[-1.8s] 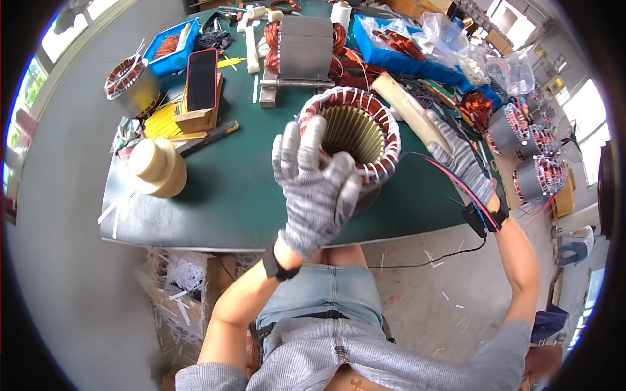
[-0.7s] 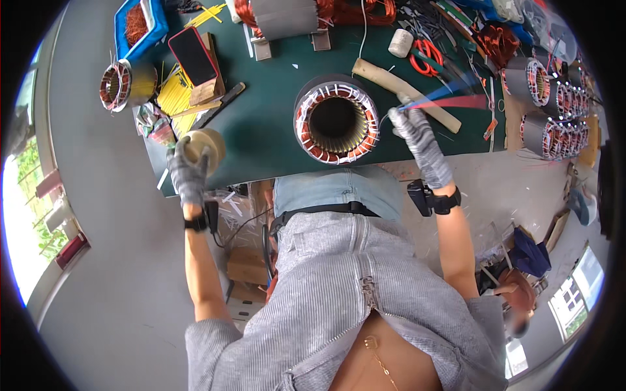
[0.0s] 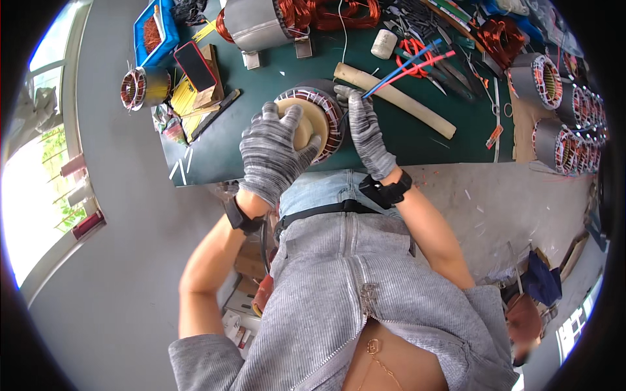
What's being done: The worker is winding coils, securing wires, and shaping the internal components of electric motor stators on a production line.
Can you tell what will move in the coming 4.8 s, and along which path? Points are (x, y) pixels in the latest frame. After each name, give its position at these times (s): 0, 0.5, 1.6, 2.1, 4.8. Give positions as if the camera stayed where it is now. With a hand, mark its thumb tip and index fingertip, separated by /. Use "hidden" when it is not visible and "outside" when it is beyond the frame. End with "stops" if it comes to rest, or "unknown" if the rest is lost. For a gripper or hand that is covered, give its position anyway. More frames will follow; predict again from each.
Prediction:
cream plastic forming plug with knob: (301, 127) (301, 136) (312, 134) (312, 135) (314, 123)
long cream beating stick: (396, 98) (396, 98) (367, 120) (430, 71) (403, 95)
left hand: (308, 139)/(291, 112) (303, 160)/(309, 140) (309, 173)/(324, 154) (305, 176)/(324, 156) (318, 138)/(327, 117)
right hand: (352, 98)/(337, 93) (333, 99)/(321, 96) (381, 127)/(388, 121) (409, 83)/(410, 86) (388, 118)/(392, 125)

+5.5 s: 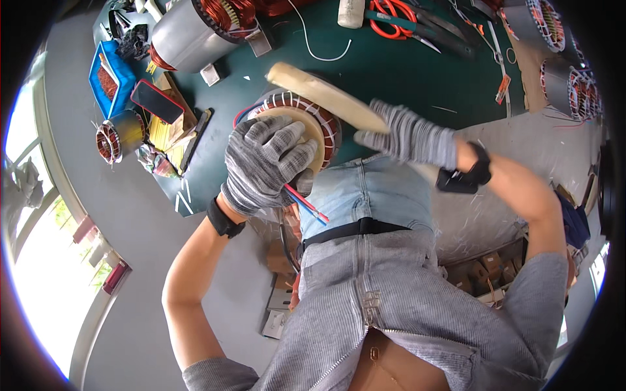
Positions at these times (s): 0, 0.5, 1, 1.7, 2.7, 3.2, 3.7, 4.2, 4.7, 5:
grey motor stator with laced copper windings and red and blue leads: (297, 125) (294, 121) (291, 123) (285, 122) (294, 122) (286, 126) (288, 126) (294, 124) stops
cream plastic forming plug with knob: (291, 140) (287, 132) (279, 139) (274, 136) (276, 137) (273, 141) (279, 139) (278, 140) (263, 167) (205, 183)
long cream beating stick: (357, 114) (363, 108) (400, 76) (351, 125) (387, 72) (357, 125) (354, 136) (372, 107) (388, 67) (385, 67)
left hand: (304, 171)/(310, 148) (284, 177)/(305, 153) (287, 172)/(298, 141) (292, 155)/(275, 119) (288, 164)/(285, 134) (289, 172)/(283, 140) (293, 157)/(287, 133) (282, 133)/(276, 118) (279, 187)/(247, 147) (215, 186)/(186, 173)
right hand: (365, 127)/(375, 101) (360, 131)/(372, 117) (371, 109)/(377, 109) (358, 133)/(361, 117) (385, 99)/(391, 86) (358, 146)/(368, 121) (347, 160)/(351, 137) (363, 131)/(368, 131) (387, 87)/(400, 68) (394, 78)/(397, 64)

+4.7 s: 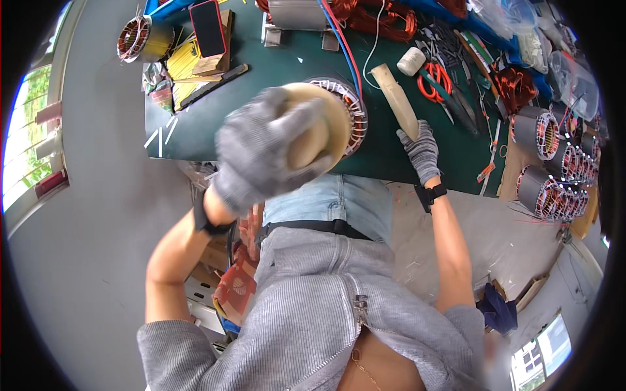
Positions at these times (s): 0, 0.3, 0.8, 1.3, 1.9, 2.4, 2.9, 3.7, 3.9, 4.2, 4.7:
grey motor stator with laced copper windings and red and blue leads: (331, 115) (331, 115) (318, 116) (329, 118) (349, 132) (335, 119) (313, 120) (326, 106) (330, 116) stops
cream plastic forming plug with knob: (308, 129) (212, 124) stops
left hand: (311, 154)/(314, 103) (223, 132)/(203, 104) (338, 155)/(327, 149) (351, 103)/(351, 98) (298, 113)/(297, 101) (289, 109)/(297, 95) (341, 115)/(349, 116) (287, 137)/(314, 136) (289, 190)/(292, 178) (240, 190)/(238, 180) (228, 152)/(211, 134)
right hand: (398, 132)/(415, 123) (409, 127)/(416, 118) (369, 120)/(365, 116) (349, 119)/(348, 101) (322, 123)/(299, 112) (391, 97)/(382, 79) (356, 121)/(354, 110) (304, 104)/(326, 104) (300, 150)/(314, 138) (389, 137)/(397, 123) (426, 126)/(434, 104)

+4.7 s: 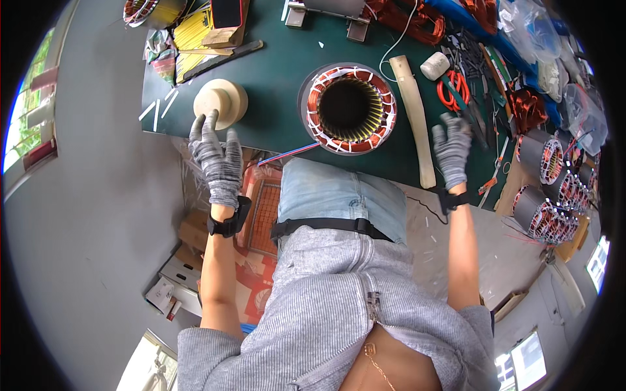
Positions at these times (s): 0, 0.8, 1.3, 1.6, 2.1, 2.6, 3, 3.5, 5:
grey motor stator with laced copper windings and red and blue leads: (348, 109) (354, 107) (367, 108) (352, 113) (354, 109) (358, 106) (352, 104) (352, 104) (362, 109)
cream plastic forming plug with knob: (219, 104) (219, 104) (219, 104) (219, 104) (219, 104) (219, 104) (219, 104) (219, 104) (338, 106)
white-headed mallet with green handle: (453, 90) (450, 100) (426, 114) (401, 114) (432, 109) (392, 137) (426, 102) (360, 144) (453, 123)
left hand: (236, 131)/(220, 109) (325, 111)/(334, 99) (331, 107)/(333, 101) (326, 112)/(330, 106) (335, 121)/(332, 107) (360, 155)/(313, 87) (377, 157)/(306, 110) (359, 157)/(302, 103) (350, 125)/(340, 83)
right hand: (438, 132)/(450, 113) (471, 140)/(461, 129) (463, 140)/(446, 121) (462, 101)/(446, 85) (444, 168)/(446, 153) (414, 181)/(405, 187) (437, 162)/(421, 167) (384, 185)/(378, 191) (442, 144)/(446, 142)

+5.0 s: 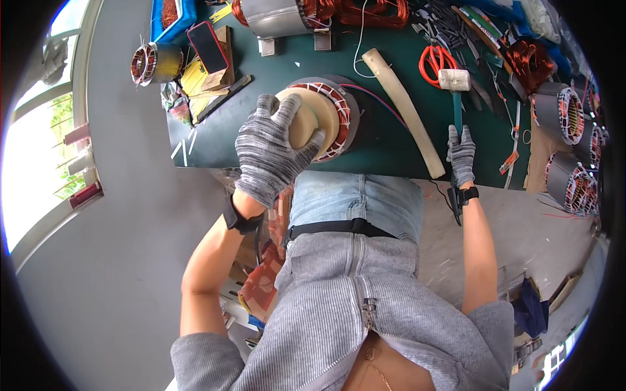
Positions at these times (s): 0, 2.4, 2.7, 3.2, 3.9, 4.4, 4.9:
grey motor stator with laced copper windings and red and blue leads: (321, 119) (316, 115) (326, 107) (314, 110) (320, 107) (323, 104) (328, 100)
long cream beating stick: (405, 110) (379, 138) (442, 156) (418, 123) (379, 120) (380, 120) (404, 64)
left hand: (314, 136)/(294, 103) (322, 130)/(319, 108) (312, 129)/(316, 109) (326, 115)/(311, 98) (319, 144)/(328, 122) (328, 147)/(327, 116) (328, 159)/(343, 140)
right hand: (449, 127)/(455, 124) (386, 157)/(398, 146) (434, 165)/(435, 164) (424, 144)/(418, 136) (392, 138)/(397, 123) (395, 131)/(397, 125) (417, 80)/(411, 95)

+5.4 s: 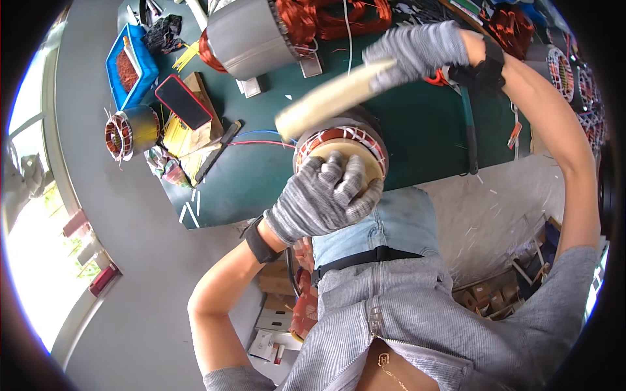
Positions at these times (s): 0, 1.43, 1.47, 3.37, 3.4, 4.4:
grey motor stator with laced copper windings and red and blue leads: (340, 149) (338, 180) (338, 180) (338, 180) (338, 180) (323, 164)
cream plastic forming plug with knob: (341, 174) (324, 188) (314, 200) (221, 207) stops
long cream beating stick: (367, 82) (407, 108) (422, 106) (482, 104) stops
left hand: (351, 199)/(370, 183) (344, 214)/(352, 192) (328, 222)/(323, 203) (280, 213)/(262, 193) (284, 204)/(264, 181) (315, 145)/(312, 121)
right hand: (363, 87)/(377, 82) (416, 132)/(420, 119) (427, 129)/(431, 117) (412, 175)/(411, 170) (411, 174)/(411, 169) (416, 160)/(415, 158)

